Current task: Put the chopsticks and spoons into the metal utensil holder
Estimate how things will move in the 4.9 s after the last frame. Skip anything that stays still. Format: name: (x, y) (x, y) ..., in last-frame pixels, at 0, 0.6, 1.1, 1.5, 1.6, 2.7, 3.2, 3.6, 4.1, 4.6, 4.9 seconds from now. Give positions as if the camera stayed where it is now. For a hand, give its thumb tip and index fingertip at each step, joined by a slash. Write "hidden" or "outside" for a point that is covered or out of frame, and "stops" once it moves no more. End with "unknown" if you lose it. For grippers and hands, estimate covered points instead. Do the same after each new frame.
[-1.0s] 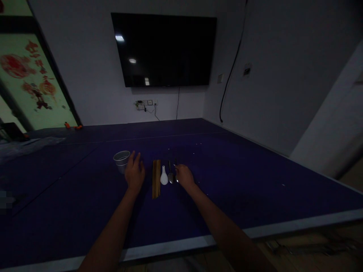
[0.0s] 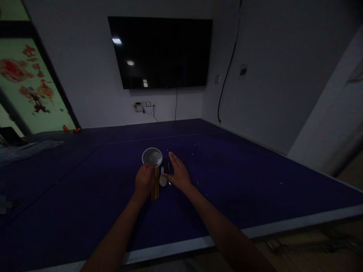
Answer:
metal utensil holder: (152, 159) (188, 156) (186, 159) stops
left hand: (152, 171)/(155, 168) (155, 170)/(154, 171) (154, 172)/(153, 173) (154, 172)/(153, 175) (154, 172)/(153, 175) (153, 176)/(150, 179) stops
right hand: (165, 174)/(169, 154) (181, 161)/(194, 151) (180, 164)/(192, 153) (184, 157)/(189, 152) (181, 159)/(181, 159) (170, 172)/(175, 178) stops

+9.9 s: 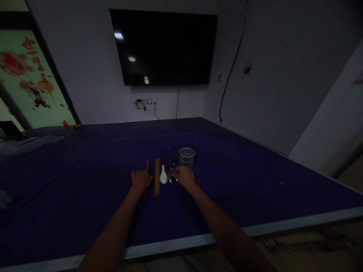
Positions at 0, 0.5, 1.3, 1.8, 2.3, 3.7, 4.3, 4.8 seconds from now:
pair of wooden chopsticks: (147, 179) (146, 178) (171, 162) (210, 150) (197, 150) stops
left hand: (150, 177)/(146, 176) (149, 175)/(145, 175) (165, 175)/(164, 173) (158, 168)/(156, 170) (157, 168)/(155, 171) (157, 175)/(153, 179) stops
right hand: (172, 170)/(176, 176) (172, 170)/(176, 176) (167, 164)/(168, 171) (207, 150)/(203, 148) (193, 151)/(191, 154) (166, 173)/(169, 178) stops

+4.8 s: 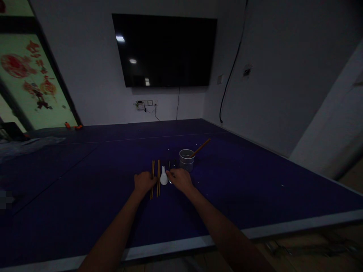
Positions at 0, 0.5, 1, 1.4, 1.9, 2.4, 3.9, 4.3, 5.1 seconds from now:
pair of wooden chopsticks: (153, 179) (151, 179) (150, 179) (150, 179) (150, 180) (150, 180) (152, 170) (169, 164) (206, 152)
left hand: (155, 177)/(151, 181) (154, 177)/(149, 180) (153, 178)/(149, 180) (153, 178)/(149, 180) (153, 178)/(149, 180) (152, 179)/(149, 180) (153, 172)/(151, 174) (164, 175)/(161, 179) (159, 172)/(158, 168)
right hand: (167, 172)/(170, 178) (167, 172)/(171, 177) (167, 172)/(171, 178) (167, 172)/(170, 178) (167, 172)/(171, 178) (167, 172)/(171, 178) (167, 171)/(170, 176) (164, 170)/(164, 172) (202, 153)/(199, 152)

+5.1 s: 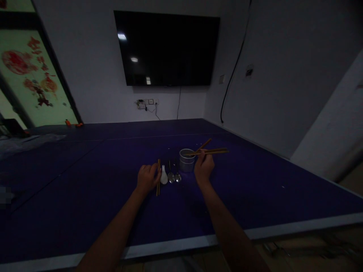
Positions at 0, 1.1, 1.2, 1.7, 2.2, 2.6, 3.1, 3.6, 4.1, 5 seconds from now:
pair of wooden chopsticks: (207, 152) (196, 147) stops
left hand: (160, 171)/(159, 167) (159, 170)/(158, 166) (159, 170)/(158, 166) (159, 170)/(158, 166) (159, 170)/(158, 166) (159, 170)/(158, 166) (159, 170)/(158, 166) (159, 171)/(157, 168) (159, 174)/(155, 180) (166, 181)/(158, 185)
right hand: (203, 153)/(200, 151) (195, 152)/(194, 156) (196, 152)/(195, 157) (199, 152)/(198, 153) (193, 153)/(193, 153) (192, 154)/(192, 153) (181, 159)/(191, 154) (183, 160)/(192, 154) (184, 160)/(192, 154) (190, 156)/(190, 157)

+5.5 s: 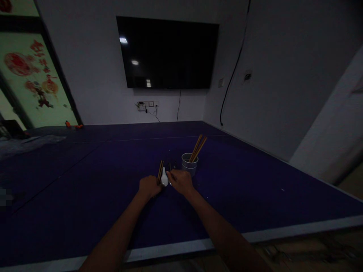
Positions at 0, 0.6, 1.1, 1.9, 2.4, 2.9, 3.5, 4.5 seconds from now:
pair of wooden chopsticks: (159, 179) (154, 178) (153, 178) (153, 178) (154, 168) (173, 167) (173, 169) (201, 153)
left hand: (163, 184)/(156, 186) (157, 179)/(152, 182) (155, 181)/(151, 182) (154, 181)/(151, 182) (154, 175)/(151, 176) (164, 179)/(162, 178) (166, 179)/(162, 177) (162, 175)/(158, 178)
right hand: (168, 172)/(171, 179) (168, 172)/(171, 179) (168, 172)/(171, 179) (168, 172)/(172, 179) (168, 172)/(171, 178) (169, 169)/(167, 171) (169, 171)/(165, 172) (198, 154)/(195, 159)

